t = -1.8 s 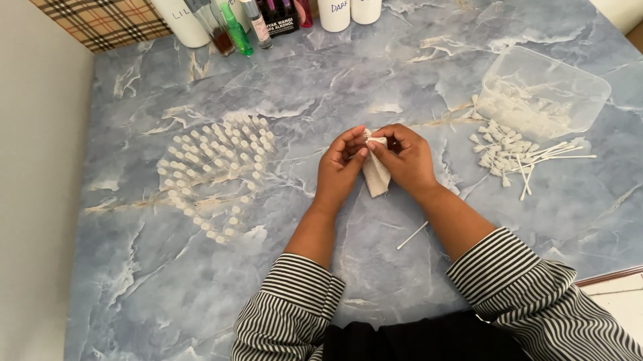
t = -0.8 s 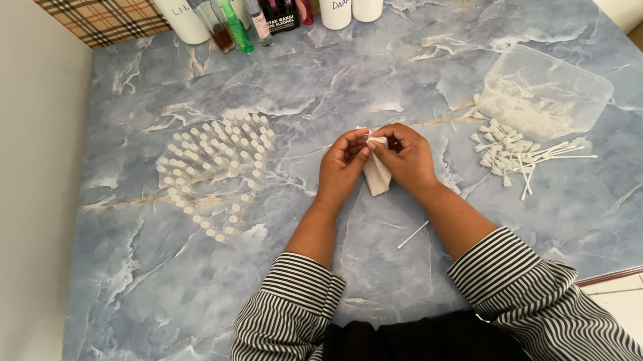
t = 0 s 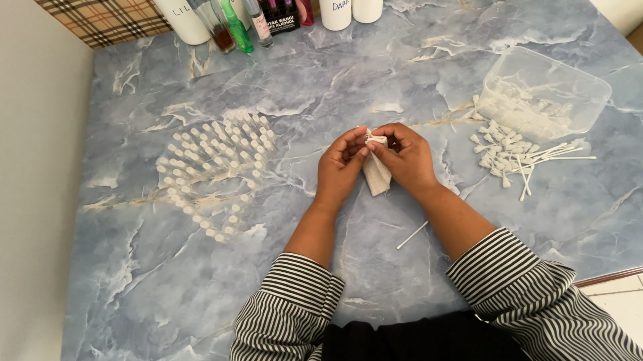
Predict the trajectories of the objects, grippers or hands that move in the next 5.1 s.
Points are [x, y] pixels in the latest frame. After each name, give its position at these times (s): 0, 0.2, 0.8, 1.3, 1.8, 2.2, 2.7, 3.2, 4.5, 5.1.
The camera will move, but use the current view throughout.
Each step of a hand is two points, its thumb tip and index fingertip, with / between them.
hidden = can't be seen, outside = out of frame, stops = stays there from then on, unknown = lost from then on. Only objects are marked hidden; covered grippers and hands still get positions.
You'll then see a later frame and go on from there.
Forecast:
beige cloth: [377, 171] [377, 171] [375, 171] [376, 170] [377, 172] [377, 172] [378, 186] [386, 212] [386, 206] [386, 206]
white cotton swab: hidden hidden hidden hidden hidden hidden hidden [390, 145] [374, 146] [373, 142]
left hand: [367, 149]/[362, 127] [368, 149]/[365, 128] [371, 150]/[364, 136] [371, 149]/[365, 138] [363, 145]/[359, 131] [361, 146]/[357, 130] [359, 144]/[355, 129] [357, 143]/[351, 129] [368, 153]/[370, 140] [362, 149]/[364, 135]
right hand: [370, 143]/[374, 134] [370, 142]/[376, 134] [370, 139]/[370, 131] [370, 136]/[368, 130] [371, 143]/[373, 135] [371, 144]/[373, 137] [362, 162]/[360, 148] [352, 190]/[355, 186] [373, 145]/[374, 143] [374, 141]/[371, 137]

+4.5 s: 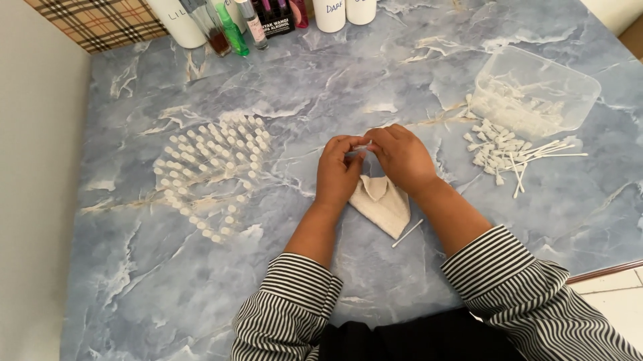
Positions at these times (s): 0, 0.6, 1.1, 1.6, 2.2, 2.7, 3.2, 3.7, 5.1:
small clear glass vial: [360, 148] [355, 144] [355, 152] [352, 158] stops
white cotton swab: [370, 145] [369, 140] [369, 144] [366, 151] [364, 153] [367, 149] [364, 151] [365, 149] [367, 187]
left hand: [364, 152]/[366, 140] [358, 148]/[359, 135] [356, 160]/[357, 146] stops
right hand: [369, 145]/[370, 142] [370, 140]/[367, 136] [365, 144]/[364, 142] [367, 149]/[362, 149] [363, 154]/[360, 151] [366, 151]/[362, 149] [372, 152]/[371, 149] [373, 150]/[373, 148] [379, 188]/[375, 183]

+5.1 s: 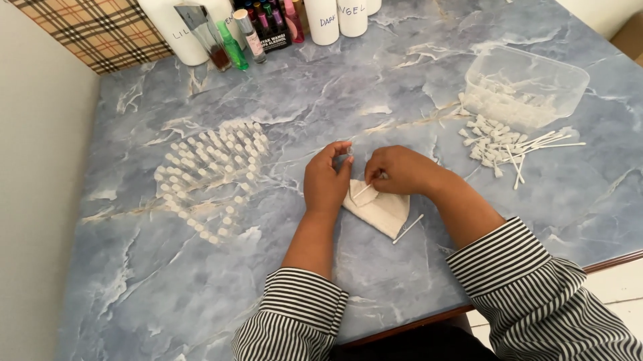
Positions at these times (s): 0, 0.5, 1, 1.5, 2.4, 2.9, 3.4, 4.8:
left hand: [351, 159]/[349, 145] [350, 161]/[347, 146] [344, 170]/[339, 136] [335, 169]/[333, 130] [377, 139]/[386, 117] [451, 142]/[457, 119] [457, 132]/[458, 124] [345, 170]/[339, 163]
right hand: [375, 184]/[372, 181] [366, 176]/[365, 168] [368, 176]/[365, 168] [367, 171]/[363, 166] [430, 103]/[429, 97] [475, 117]/[467, 110] [473, 127]/[461, 124] [361, 162]/[356, 141]

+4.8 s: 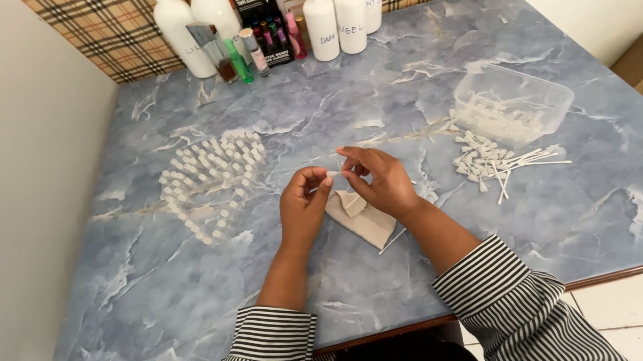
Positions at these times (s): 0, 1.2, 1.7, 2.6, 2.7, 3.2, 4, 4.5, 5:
right hand: [345, 172]/[340, 151] [346, 177]/[339, 153] [346, 172]/[342, 147] [343, 176]/[340, 173] [339, 180]/[335, 177] [346, 174]/[343, 171] [370, 164]/[368, 158] [376, 168]/[373, 161] [359, 219]/[350, 191]

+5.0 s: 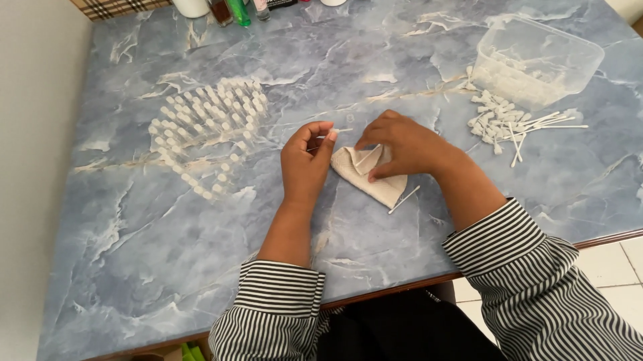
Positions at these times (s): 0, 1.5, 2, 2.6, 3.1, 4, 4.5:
white cotton swab: [366, 156] [366, 133] [357, 120] [357, 121] [352, 133] [374, 123] [387, 132]
left hand: [334, 135]/[332, 126] [335, 136]/[331, 127] [322, 133]/[332, 124] [339, 138]/[333, 119] [351, 143]/[345, 126] [341, 139]/[341, 124] [328, 134]/[327, 122]
right hand: [370, 180]/[361, 150] [378, 133]/[372, 130] [367, 119]/[360, 119] [365, 119]/[359, 118] [358, 133]/[353, 131] [380, 123]/[374, 109] [376, 134]/[372, 124]

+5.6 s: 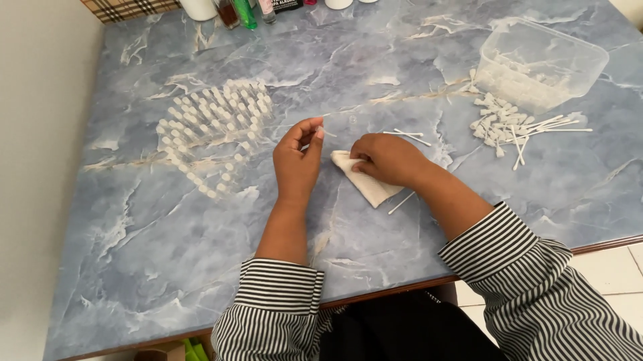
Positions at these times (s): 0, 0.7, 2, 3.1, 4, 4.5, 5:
beige cloth: [368, 182] [355, 165] [357, 165] [372, 170] stops
white spray nozzle with thin tube: [323, 130] hidden hidden [341, 132] [379, 106] [363, 121] [363, 122]
left hand: [319, 134]/[319, 121] [337, 149]/[334, 137] [340, 147]/[338, 147] [340, 137]/[336, 129] [357, 139]/[344, 108] [362, 139]/[357, 127] [362, 140]/[358, 128]
right hand: [357, 168]/[356, 159] [349, 150]/[346, 138] [352, 150]/[348, 137] [352, 138]/[352, 112] [379, 109]/[378, 100] [363, 123]/[361, 114] [363, 124]/[363, 117]

